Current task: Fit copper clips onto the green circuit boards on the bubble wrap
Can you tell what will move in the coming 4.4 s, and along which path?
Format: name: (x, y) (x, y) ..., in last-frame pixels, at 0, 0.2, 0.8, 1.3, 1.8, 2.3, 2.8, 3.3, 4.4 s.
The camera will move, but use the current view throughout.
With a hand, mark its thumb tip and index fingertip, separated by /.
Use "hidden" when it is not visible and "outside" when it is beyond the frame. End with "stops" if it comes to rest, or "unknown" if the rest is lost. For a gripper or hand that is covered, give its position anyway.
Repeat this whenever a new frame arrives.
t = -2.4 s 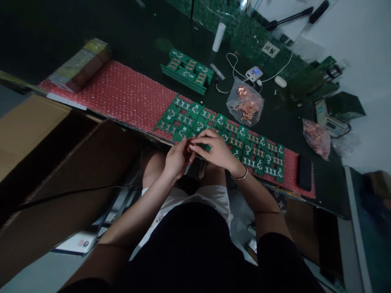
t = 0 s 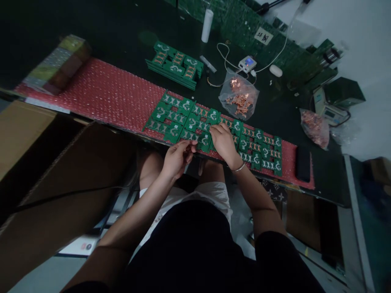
left hand: (192, 141)/(197, 143) (189, 139)/(197, 141) (191, 138)/(197, 146) (203, 150)/(200, 154) (196, 143)/(196, 147) (192, 140)/(196, 145) (186, 138)/(194, 143) (194, 143)/(193, 146) (190, 141)/(191, 140)
right hand: (211, 131)/(206, 131) (212, 133)/(208, 130) (196, 152)/(194, 152) (201, 145)/(198, 145) (200, 143)/(196, 142) (205, 129)/(200, 130) (198, 139)/(195, 137) (195, 146)/(196, 148) (201, 126)/(196, 129)

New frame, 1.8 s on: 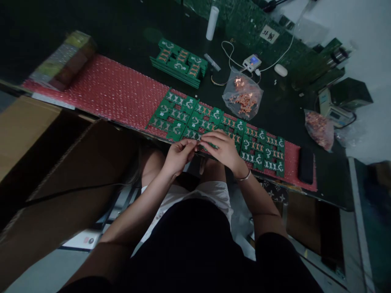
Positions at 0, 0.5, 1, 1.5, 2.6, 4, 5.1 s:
left hand: (199, 141)/(198, 146) (194, 139)/(199, 143) (188, 136)/(197, 141) (197, 141)/(195, 145) (193, 140)/(193, 139) (194, 141)/(192, 147) (190, 139)/(190, 145)
right hand: (202, 142)/(198, 141) (207, 128)/(202, 129) (201, 138)/(198, 135) (198, 145)/(198, 146) (203, 125)/(198, 128) (192, 147)/(188, 146) (192, 139)/(190, 139)

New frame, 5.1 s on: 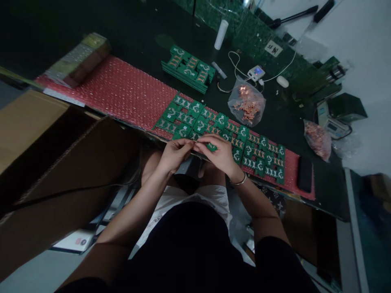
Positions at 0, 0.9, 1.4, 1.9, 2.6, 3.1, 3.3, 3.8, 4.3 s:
left hand: (197, 142)/(197, 148) (193, 137)/(192, 141) (188, 137)/(189, 142) (187, 136)/(188, 142) (183, 136)/(188, 144) (190, 147)/(190, 153) (186, 145)/(188, 150) (179, 138)/(180, 136) (172, 135)/(174, 139)
right hand: (199, 143)/(198, 142) (198, 138)/(195, 136) (205, 114)/(203, 115) (205, 114)/(201, 114) (184, 141)/(176, 134) (189, 154)/(184, 152) (191, 146)/(187, 144) (190, 122)/(186, 122) (190, 123)/(187, 123)

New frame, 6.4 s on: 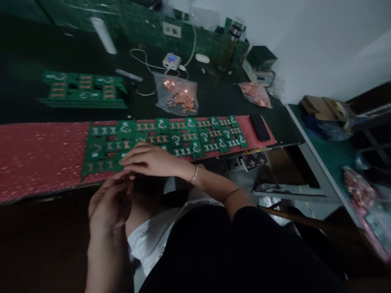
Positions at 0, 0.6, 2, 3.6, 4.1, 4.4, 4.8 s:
right hand: (127, 166)/(125, 168) (113, 134)/(114, 139) (111, 181)/(112, 182) (111, 175)/(104, 178) (113, 181)/(110, 185) (114, 178)/(108, 183) (106, 188)/(102, 185)

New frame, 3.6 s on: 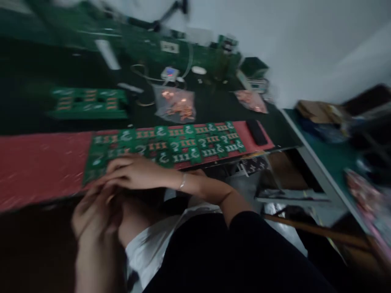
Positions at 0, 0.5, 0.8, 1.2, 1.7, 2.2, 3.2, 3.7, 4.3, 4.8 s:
handful of small copper clips: hidden hidden hidden hidden (94, 207) (88, 209) (95, 212) (101, 205) (84, 207) (77, 219)
right hand: (109, 182)/(102, 185) (111, 188)/(107, 191) (112, 184)/(106, 189) (104, 194)/(99, 192) (114, 158)/(113, 163) (116, 157)/(117, 164) (99, 206)/(98, 203) (112, 184)/(112, 188) (93, 160)/(91, 162) (95, 143)/(96, 149)

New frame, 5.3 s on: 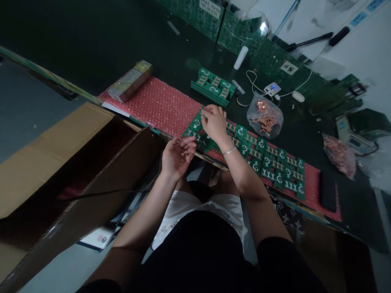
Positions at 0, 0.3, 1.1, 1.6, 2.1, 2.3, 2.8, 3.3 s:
handful of small copper clips: (183, 153) (187, 158) (188, 159) (189, 159) (188, 159) (190, 153) hidden hidden
left hand: (179, 137)/(193, 139) (176, 133)/(196, 135) (205, 152)/(206, 154) (194, 148)/(200, 148) (186, 144)/(198, 146) (177, 139)/(196, 142) (198, 153)/(199, 155) (194, 151)/(193, 153)
right hand: (203, 117)/(201, 116) (185, 164)/(186, 162) (208, 151)/(203, 151) (206, 127)/(201, 130) (206, 130)/(202, 131) (192, 151)/(190, 148) (197, 158)/(194, 158) (190, 155)/(186, 154)

